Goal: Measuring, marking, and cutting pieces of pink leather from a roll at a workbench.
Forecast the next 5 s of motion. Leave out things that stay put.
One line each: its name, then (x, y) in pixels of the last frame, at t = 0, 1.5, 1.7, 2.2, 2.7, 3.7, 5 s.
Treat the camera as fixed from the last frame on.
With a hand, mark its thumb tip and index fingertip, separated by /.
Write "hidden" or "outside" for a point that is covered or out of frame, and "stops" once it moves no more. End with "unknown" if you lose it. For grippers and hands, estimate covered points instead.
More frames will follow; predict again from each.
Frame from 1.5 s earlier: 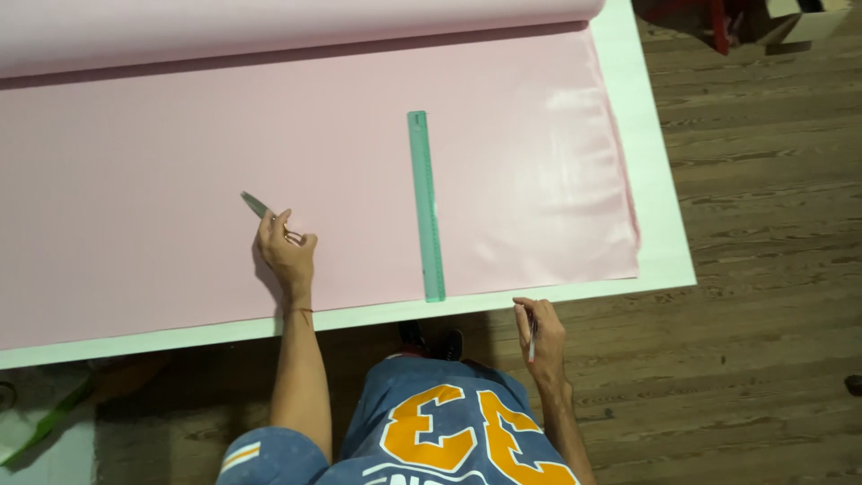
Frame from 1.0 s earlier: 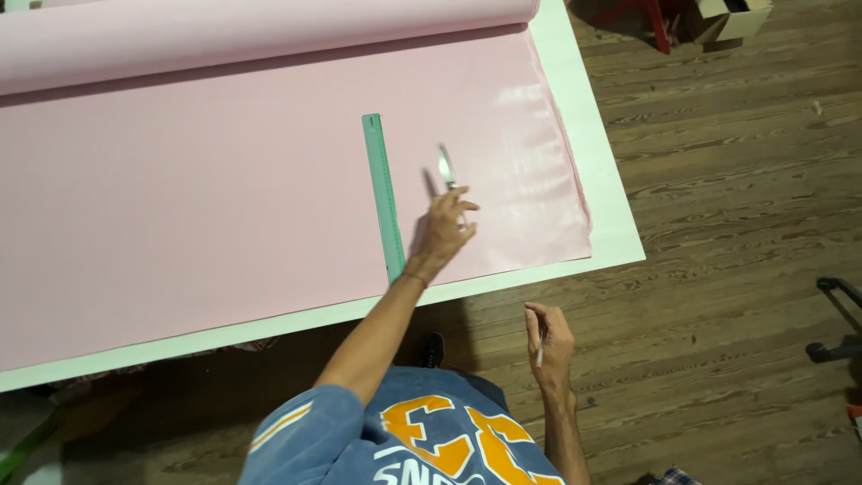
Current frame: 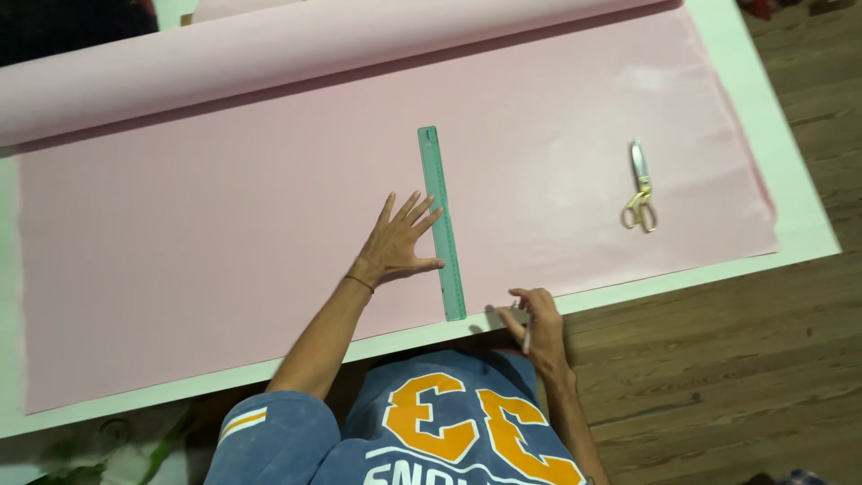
green plastic ruler: (442, 222) (443, 212) (443, 211) (443, 211) (444, 210) (443, 224) (444, 202)
clear ballpoint pen: (527, 333) (503, 314) (503, 314) (505, 311) (506, 309) (487, 184) (460, 159)
right hand: (499, 309)/(509, 291) (471, 310)/(495, 283) (471, 310)/(497, 283) (472, 308)/(498, 280) (472, 306)/(499, 278) (477, 172)/(484, 171) (448, 145)/(458, 153)

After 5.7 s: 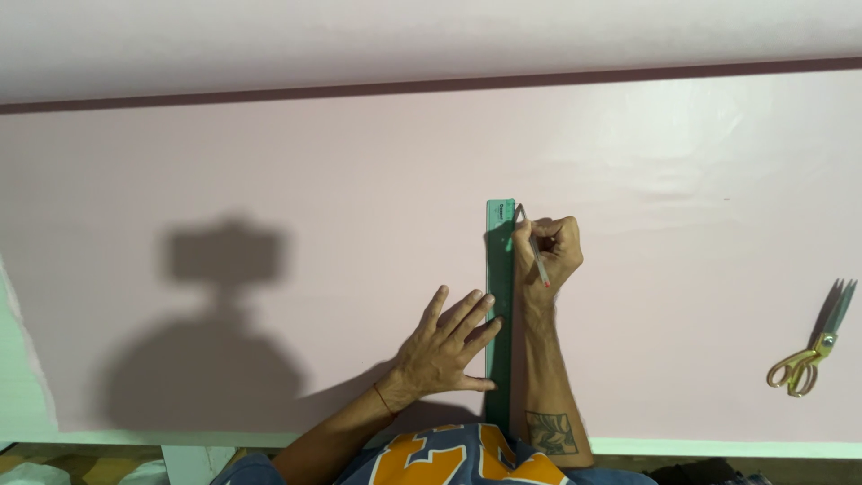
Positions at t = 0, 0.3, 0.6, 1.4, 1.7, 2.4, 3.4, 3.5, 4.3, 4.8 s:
green plastic ruler: (500, 317) (499, 318) (496, 318) (476, 329) (466, 306) (446, 326) (453, 302) stops
clear ballpoint pen: (533, 245) (531, 247) (534, 243) (588, 411) (588, 433) (526, 435) (497, 418) (497, 418) (500, 424) (522, 428)
left hand: (498, 384)/(502, 318) (497, 385)/(501, 319) (496, 390)/(498, 322) (477, 388)/(476, 314) (469, 367)/(467, 289) (453, 387)/(446, 307) (456, 363)/(454, 292) stops
right hand: (523, 221)/(533, 236) (521, 222)/(531, 237) (526, 218)/(535, 233) (584, 386)/(587, 386) (584, 408)/(583, 407) (504, 408)/(519, 396) (467, 413)/(496, 387) (467, 414)/(496, 386) (467, 416)/(497, 386) (493, 416)/(511, 388)

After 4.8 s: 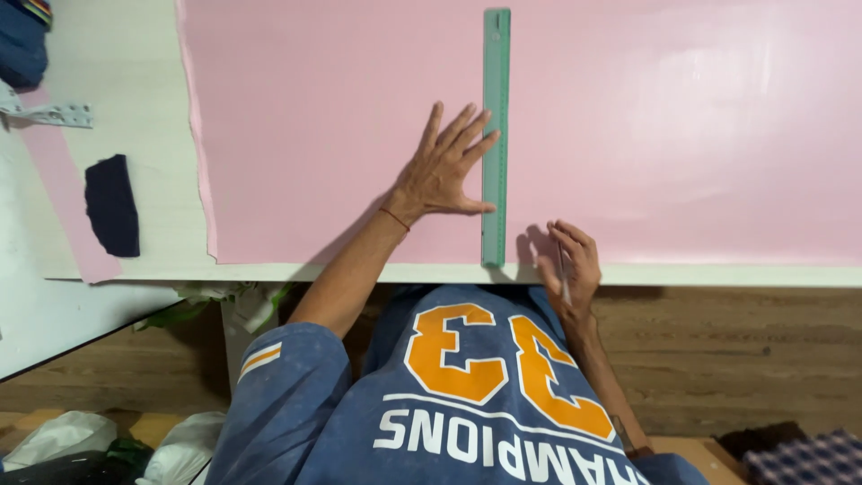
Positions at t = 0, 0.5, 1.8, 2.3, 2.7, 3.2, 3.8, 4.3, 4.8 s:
green plastic ruler: (496, 137) (493, 155) (497, 134) (498, 136) (498, 140) (467, 161) (336, 193) (339, 202) (372, 193)
clear ballpoint pen: (560, 265) (562, 76) (532, 60) (536, 62) (537, 65) (587, 232) (527, 279) (410, 323) (423, 324)
left hand: (495, 209)/(498, 135) (490, 218)/(495, 144) (492, 199)/(497, 127) (492, 201)/(499, 127) (493, 209)/(501, 132) (466, 226)/(466, 152) (350, 253)/(336, 184) (344, 264)/(341, 192) (379, 262)/(376, 185)
right hand: (532, 255)/(549, 229) (539, 59)/(550, 59) (521, 37)/(531, 44) (526, 38)/(537, 47) (522, 42)/(534, 51) (580, 202)/(586, 199) (502, 254)/(503, 251) (377, 327)/(391, 296) (391, 312)/(416, 294)

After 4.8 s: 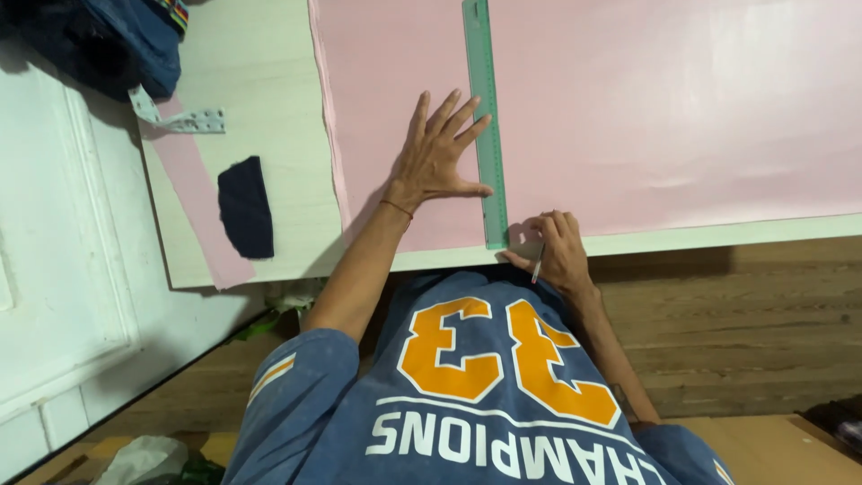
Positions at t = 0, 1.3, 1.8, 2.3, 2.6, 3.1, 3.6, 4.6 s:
green plastic ruler: (486, 124) (489, 127) (492, 137) (487, 143) (485, 138) (486, 138) (486, 141) (404, 206)
clear ballpoint pen: (539, 260) (542, 258) (577, 176) (523, 64) (518, 62) (518, 61) (516, 65) (630, 243)
left hand: (495, 196)/(488, 117) (499, 202)/(490, 119) (497, 212)/(494, 131) (492, 213)/(487, 137) (487, 210)/(485, 133) (488, 207)/(486, 134) (484, 211)/(486, 134) (416, 267)/(405, 193)
right hand: (503, 251)/(530, 229) (505, 252)/(540, 230) (587, 143)/(563, 143) (507, 45)/(521, 49) (502, 41)/(517, 49) (503, 38)/(515, 47) (500, 44)/(513, 54) (627, 203)/(624, 197)

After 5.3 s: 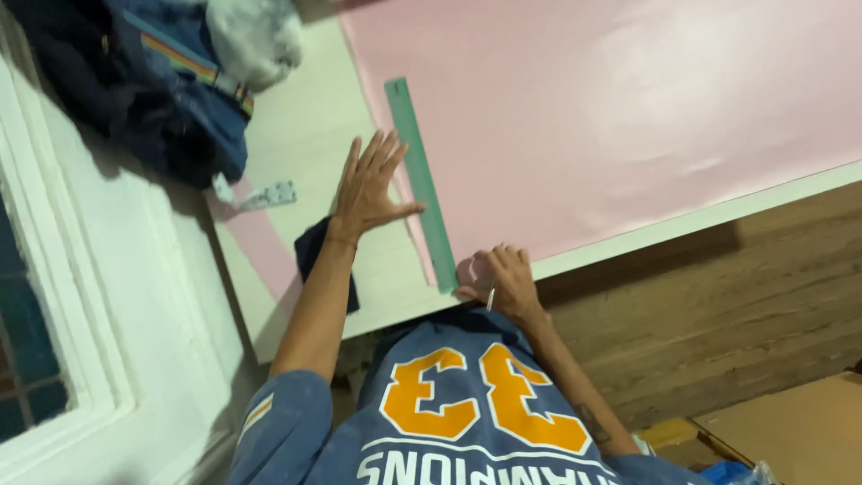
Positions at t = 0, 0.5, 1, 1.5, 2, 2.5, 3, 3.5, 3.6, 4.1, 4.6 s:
green plastic ruler: (422, 185) (415, 180) (419, 182) (416, 181) (409, 179) (405, 188) (403, 174) (404, 172) (404, 173) (404, 177) (395, 179)
clear ballpoint pen: (492, 291) (492, 293) (505, 290) (604, 263) (565, 221) (431, 100) (432, 113) (429, 111) (429, 112) (423, 114) (451, 113)
left hand: (429, 214)/(406, 145) (429, 213)/(402, 143) (433, 216)/(404, 145) (428, 214)/(401, 144) (421, 208)/(397, 139) (420, 216)/(393, 153) (417, 198)/(391, 147) (417, 195)/(392, 145) (416, 197)/(391, 145) (415, 202)/(391, 146) (410, 202)/(382, 144)
right hand: (457, 290)/(475, 257) (455, 290)/(480, 261) (467, 295)/(490, 263) (565, 242)/(600, 234) (575, 200)/(558, 190) (410, 92)/(418, 89) (415, 103)/(428, 105) (414, 99)/(424, 102) (414, 98)/(424, 102) (406, 98)/(417, 102) (430, 85)/(432, 81)

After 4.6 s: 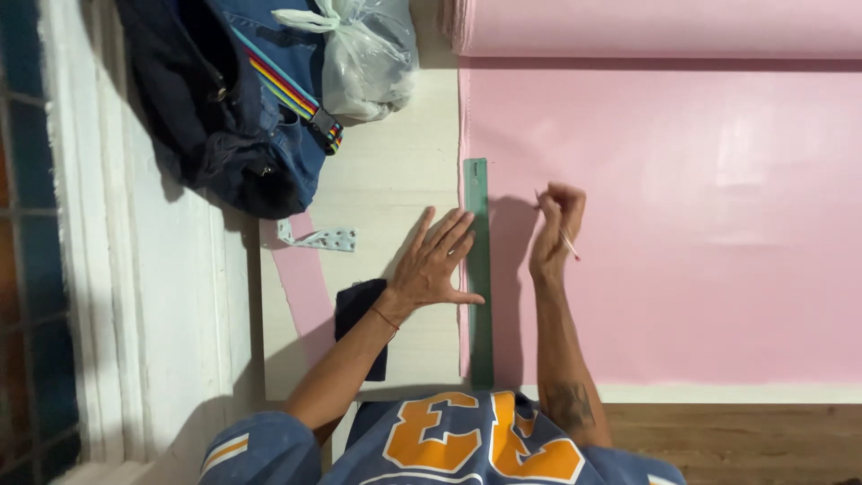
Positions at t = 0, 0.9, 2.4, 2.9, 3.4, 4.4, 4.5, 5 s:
green plastic ruler: (478, 273) (561, 201) (601, 166) (602, 166) (609, 168) stops
clear ballpoint pen: (559, 229) (631, 270) (681, 216) (682, 215) (721, 168) (652, 144) (617, 141) (526, 138)
left hand: (488, 303)/(474, 232) (548, 243)/(533, 197) (566, 224)/(557, 180) (565, 224)/(559, 180) (566, 225)/(559, 181) (563, 226)/(557, 180) (562, 226)/(556, 180) (572, 232)/(551, 184)
right hand: (547, 194)/(548, 188) (650, 247)/(647, 222) (700, 183)/(699, 162) (704, 184)/(701, 161) (688, 150)/(694, 151) (623, 152)/(624, 144) (588, 155)/(592, 146) (499, 150)/(503, 138)

